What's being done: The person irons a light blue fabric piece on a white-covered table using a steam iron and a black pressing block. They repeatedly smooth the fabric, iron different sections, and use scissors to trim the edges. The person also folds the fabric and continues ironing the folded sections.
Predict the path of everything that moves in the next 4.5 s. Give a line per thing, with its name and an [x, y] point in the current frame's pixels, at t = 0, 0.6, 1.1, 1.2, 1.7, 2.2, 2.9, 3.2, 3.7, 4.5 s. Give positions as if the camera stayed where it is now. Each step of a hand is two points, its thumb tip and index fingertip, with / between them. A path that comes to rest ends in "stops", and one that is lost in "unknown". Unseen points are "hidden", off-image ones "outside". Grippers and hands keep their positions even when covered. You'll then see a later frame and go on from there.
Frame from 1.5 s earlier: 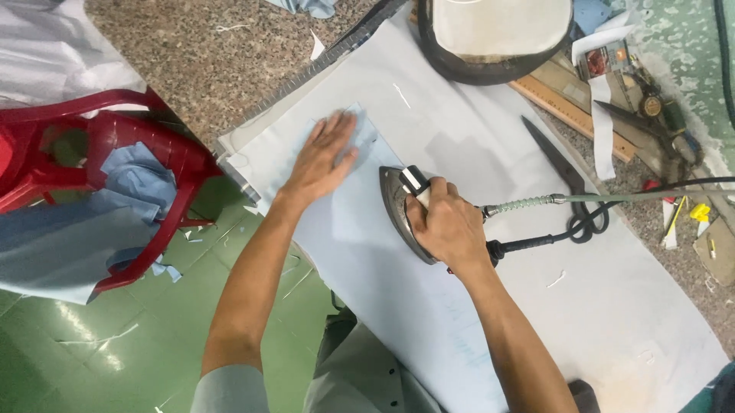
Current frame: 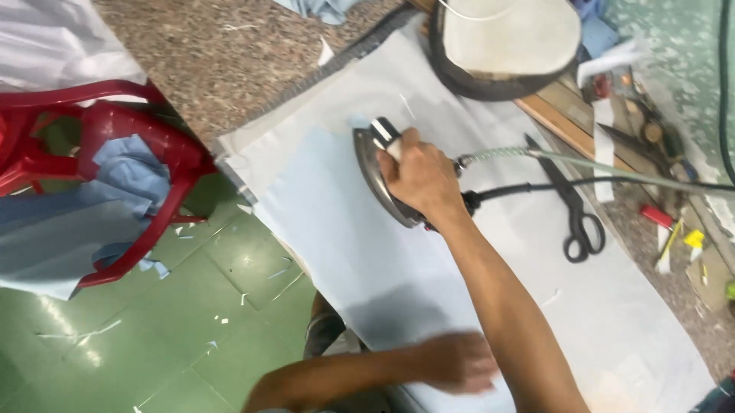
steam iron: [400, 174] [403, 174] [394, 159] [392, 156] [410, 114] [464, 152] [441, 317] [493, 386] outside [635, 373]
black pressing block: hidden hidden hidden hidden [421, 226] [362, 132] [369, 146] [414, 236] [522, 388] [491, 336]
right hand: [383, 152]/[408, 151] [380, 149]/[406, 149] [371, 131]/[401, 139] [369, 128]/[399, 136] [384, 91]/[414, 88] [451, 127]/[477, 128] [415, 307]/[437, 301] [470, 376]/[492, 373] outside [608, 399]/[658, 378]

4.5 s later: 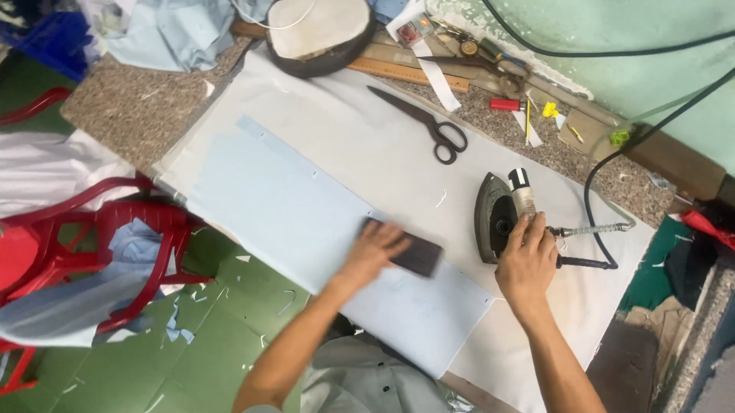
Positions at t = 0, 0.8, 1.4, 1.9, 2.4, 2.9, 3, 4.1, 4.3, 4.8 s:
steam iron: [511, 224] [510, 227] [506, 232] [542, 282] [505, 274] [334, 235] [346, 252] [547, 307] [534, 269] [539, 264]
black pressing block: [401, 247] [314, 190] [314, 190] [364, 231] [312, 189] [266, 142] [264, 142] [548, 223] [556, 216] [556, 216]
right hand: [503, 256]/[527, 218] [509, 194]/[539, 205] [502, 199]/[528, 207] [540, 256]/[565, 262] [489, 251]/[518, 256] [306, 223]/[330, 218] [324, 233]/[344, 238] [545, 287]/[563, 289] [521, 246]/[545, 238] [441, 152]/[441, 127]

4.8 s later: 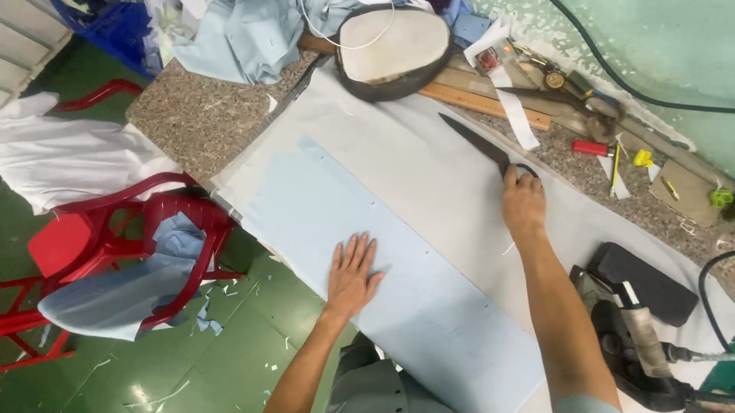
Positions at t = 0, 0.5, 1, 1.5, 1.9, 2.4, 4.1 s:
large black scissors: [497, 156] [527, 363] outside outside outside [488, 251] [469, 164]
left hand: [384, 274]/[376, 242] [313, 208]/[297, 183] [491, 358]/[491, 318] [518, 382]/[517, 342] [517, 381]/[516, 342] [428, 323]/[424, 292] [380, 220]/[382, 192]
right hand: [513, 195]/[516, 169] [501, 403]/[523, 385] outside outside outside [492, 286]/[495, 260] outside

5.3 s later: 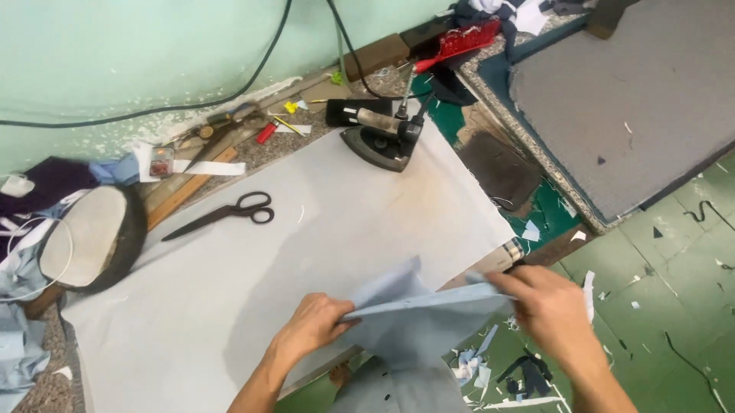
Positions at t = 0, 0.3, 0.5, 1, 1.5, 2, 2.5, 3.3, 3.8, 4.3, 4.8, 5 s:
steam iron: [382, 139] [382, 139] [382, 139] [382, 139] [382, 139] [382, 139] [382, 139] [382, 139] [382, 139] [382, 139] [396, 130] [434, 151]
black pressing block: [355, 111] [355, 111] [355, 111] [355, 111] [355, 111] [355, 111] [355, 111] [355, 111] [355, 111] [355, 111] [355, 111] [366, 101]
light blue fabric piece: [413, 315] [357, 351] [336, 368] [321, 298] [339, 296] stops
left hand: [356, 324]/[344, 325] [247, 401]/[240, 407] [166, 412]/[160, 409] [285, 323]/[263, 303] [314, 333]/[285, 316] [316, 331]/[308, 304] [239, 362]/[209, 356] [230, 382]/[207, 393] [208, 377]/[173, 388] [279, 318]/[258, 302] [316, 168]/[302, 149] [359, 125]/[359, 109]
right hand: [514, 293]/[485, 278] [481, 315]/[470, 312] [460, 279]/[456, 281] [386, 253]/[388, 231] [419, 271]/[424, 243] [377, 297]/[368, 269] [376, 296]/[367, 270] [402, 298]/[399, 272] [381, 318]/[371, 292] [439, 226]/[438, 212] [387, 137]/[378, 117] [428, 161]/[417, 142]

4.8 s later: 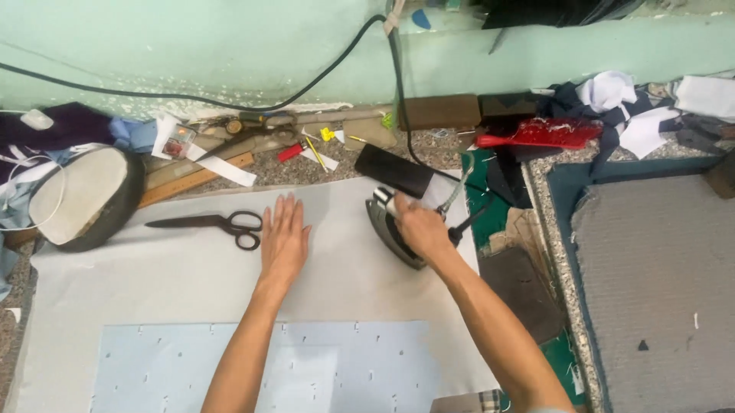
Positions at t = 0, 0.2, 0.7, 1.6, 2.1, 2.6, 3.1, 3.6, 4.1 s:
steam iron: [408, 227] [438, 270] [448, 272] [360, 288] [191, 358] [130, 349] [138, 354] [119, 346] [101, 353]
black pressing block: [394, 170] [394, 171] [367, 204] [364, 357] [364, 357] [364, 357] [335, 360] [251, 359] [201, 381]
left hand: [310, 227]/[302, 202] [381, 188]/[389, 171] [381, 222]/[378, 187] [175, 360]/[170, 337] [137, 366]/[123, 342] [129, 380]/[105, 375] [320, 376]/[315, 351] [246, 382]/[235, 361] [131, 399]/[108, 390]
right hand: [400, 223]/[399, 196] [434, 267]/[432, 239] [471, 309]/[465, 273] [362, 285]/[364, 255] [176, 368]/[193, 333] [111, 350]/[135, 330] [95, 366]/[129, 337] [90, 353]/[117, 328] [74, 360]/[105, 335]

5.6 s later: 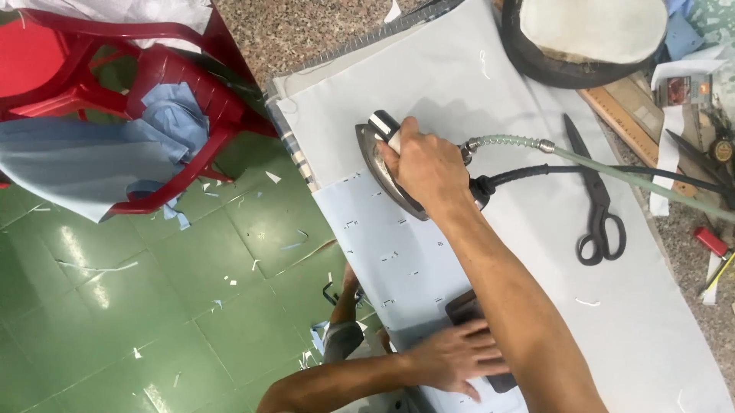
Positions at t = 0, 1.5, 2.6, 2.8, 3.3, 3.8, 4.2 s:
steam iron: [408, 169] [496, 246] outside outside [543, 376] outside outside
black pressing block: [483, 340] [420, 151] [432, 247] stops
left hand: [476, 394]/[512, 358] [411, 172]/[420, 148] outside outside outside outside outside
right hand: [381, 144]/[412, 141] [473, 232]/[493, 226] [535, 393]/[549, 393] [536, 398]/[558, 402] [528, 350]/[552, 351] outside outside

